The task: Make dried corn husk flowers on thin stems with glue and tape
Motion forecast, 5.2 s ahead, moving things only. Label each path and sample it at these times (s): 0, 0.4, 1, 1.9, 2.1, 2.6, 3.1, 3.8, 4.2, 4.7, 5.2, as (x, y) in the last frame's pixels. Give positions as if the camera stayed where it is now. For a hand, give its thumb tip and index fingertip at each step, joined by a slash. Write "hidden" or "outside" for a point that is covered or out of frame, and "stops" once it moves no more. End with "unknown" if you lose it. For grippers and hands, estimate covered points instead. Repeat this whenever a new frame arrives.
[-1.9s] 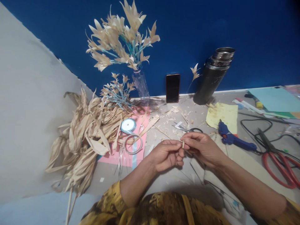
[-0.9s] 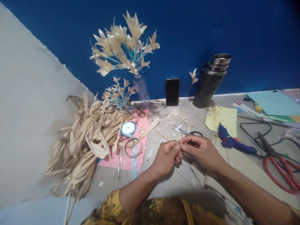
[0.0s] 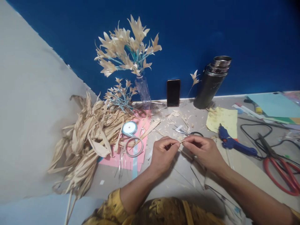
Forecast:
thin stem with corn husk bud: (181, 143) (181, 144) (182, 144) (181, 146) (182, 146) (186, 150) (183, 146) (182, 146) (184, 148) (187, 152) (187, 152)
left hand: (179, 144)/(182, 148) (179, 144)/(182, 146) (182, 149)/(189, 149) (181, 144)/(183, 147) (183, 146)/(181, 148) (189, 148)/(183, 151) (187, 146)/(181, 150) (184, 144)/(181, 147) (186, 146)/(184, 146) (188, 149)/(186, 145) (190, 149)/(184, 153)
right hand: (183, 143)/(183, 146) (181, 142)/(183, 144) (181, 141)/(183, 147) (182, 143)/(183, 147) (184, 144)/(183, 146) (183, 145)/(182, 145) (186, 144)/(184, 146) (187, 144)/(184, 147) (186, 145)/(184, 148) (192, 139)/(190, 143) (190, 141)/(189, 145)

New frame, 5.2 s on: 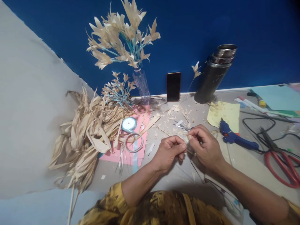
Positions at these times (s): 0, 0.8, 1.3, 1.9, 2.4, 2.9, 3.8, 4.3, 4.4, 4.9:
thin stem with corn husk bud: (187, 148) (183, 146) (184, 146) (182, 145) (182, 146) (185, 144) (181, 141) stops
left hand: (190, 145)/(184, 148) (186, 141)/(182, 146) (186, 141)/(184, 148) (185, 140)/(184, 147) (185, 144)/(187, 151) (188, 144)/(184, 145) (182, 139)/(178, 140) (181, 138)/(177, 142) (180, 137)/(177, 142) (184, 141)/(180, 140)
right hand: (190, 136)/(190, 140) (186, 139)/(185, 143) (188, 137)/(188, 141) (184, 139)/(182, 142) (185, 138)/(187, 145) (188, 135)/(188, 142) (186, 141)/(181, 142) (187, 140)/(181, 144) (187, 140)/(180, 144) (184, 140)/(184, 146)

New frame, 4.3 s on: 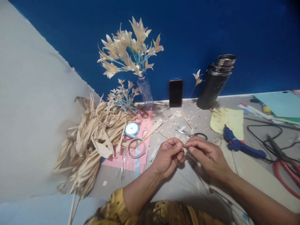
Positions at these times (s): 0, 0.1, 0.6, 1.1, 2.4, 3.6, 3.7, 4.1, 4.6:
thin stem with corn husk bud: (184, 148) (184, 148) (185, 147) (184, 147) (164, 142) (161, 143) (164, 143) (168, 146) (164, 146)
left hand: (184, 144)/(180, 148) (183, 143)/(180, 148) (187, 148)/(183, 147) (184, 147)/(184, 151) (166, 139)/(164, 143) (162, 143)/(161, 142) (166, 144)/(163, 143) (169, 144)/(165, 145) (167, 146)/(162, 148)
right hand: (190, 147)/(184, 150) (190, 146)/(183, 150) (187, 146)/(187, 153) (187, 146)/(182, 143) (199, 141)/(201, 147) unknown

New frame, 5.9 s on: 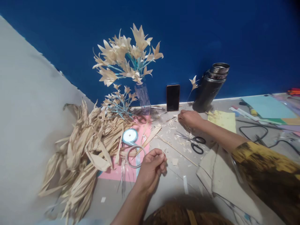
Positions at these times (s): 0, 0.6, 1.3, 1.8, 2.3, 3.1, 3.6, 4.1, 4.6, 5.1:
thin stem with corn husk bud: (165, 154) (165, 153) (179, 153) (196, 159) (205, 134) (212, 126) (212, 125) (212, 124) (213, 123) (215, 123)
small corn husk strip: (178, 117) (178, 117) (185, 157) (197, 164) (207, 137) (213, 130) (213, 130) (214, 128) stops
left hand: (166, 154)/(162, 157) (167, 154)/(163, 157) (182, 152)/(177, 153) (198, 158)/(196, 159) (207, 132)/(203, 133) (211, 128)/(212, 128) (214, 124)/(210, 124) (218, 120)/(209, 122) stops
right hand: (180, 120)/(181, 121) (180, 121)/(180, 124) (190, 157)/(190, 159) (201, 164)/(201, 167) (245, 155)/(236, 143) (241, 148)/(236, 140) (229, 148)/(226, 146) unknown

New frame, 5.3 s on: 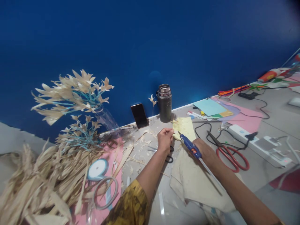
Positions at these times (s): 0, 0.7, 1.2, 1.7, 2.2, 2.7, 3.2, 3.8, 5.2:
thin stem with corn husk bud: (174, 132) (174, 132) (183, 134) (187, 137) (190, 140) (191, 140) (181, 145) (154, 172) (152, 170)
small corn husk strip: (177, 136) (176, 135) (183, 138) (188, 139) (192, 139) (192, 140) (182, 146) (155, 173) (153, 172)
left hand: (176, 128)/(173, 131) (176, 128)/(172, 131) (185, 132)/(181, 134) (189, 135)/(185, 137) (195, 138)/(190, 139) (195, 139)/(190, 140) (183, 144)/(181, 145) (155, 170)/(154, 170) (152, 169)/(151, 169)
right hand: (190, 150)/(191, 151) (197, 148)/(192, 146) (194, 142)/(192, 142) (192, 137)/(192, 140) (193, 133)/(193, 135) (191, 133)/(192, 135) (194, 148)/(193, 150) (155, 171)/(160, 174) (155, 166)/(155, 170)

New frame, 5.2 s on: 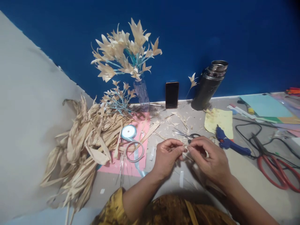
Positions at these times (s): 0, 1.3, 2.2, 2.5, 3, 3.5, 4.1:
thin stem with corn husk bud: (185, 149) (189, 152) (188, 153) (190, 154) (189, 154) (192, 158) (193, 157)
small corn husk strip: (186, 151) (190, 153) (190, 154) (191, 155) (192, 155) (193, 159) (196, 159)
left hand: (186, 148)/(183, 147) (190, 152)/(189, 151) (192, 152)/(186, 155) (193, 155)/(187, 155) (191, 155)/(192, 155) (194, 159)/(193, 161) (197, 158)/(192, 158)
right hand: (191, 146)/(190, 150) (196, 149)/(192, 151) (195, 149)/(192, 153) (195, 150)/(193, 153) (197, 151)/(193, 155) (197, 153)/(194, 157) (201, 155)/(198, 155)

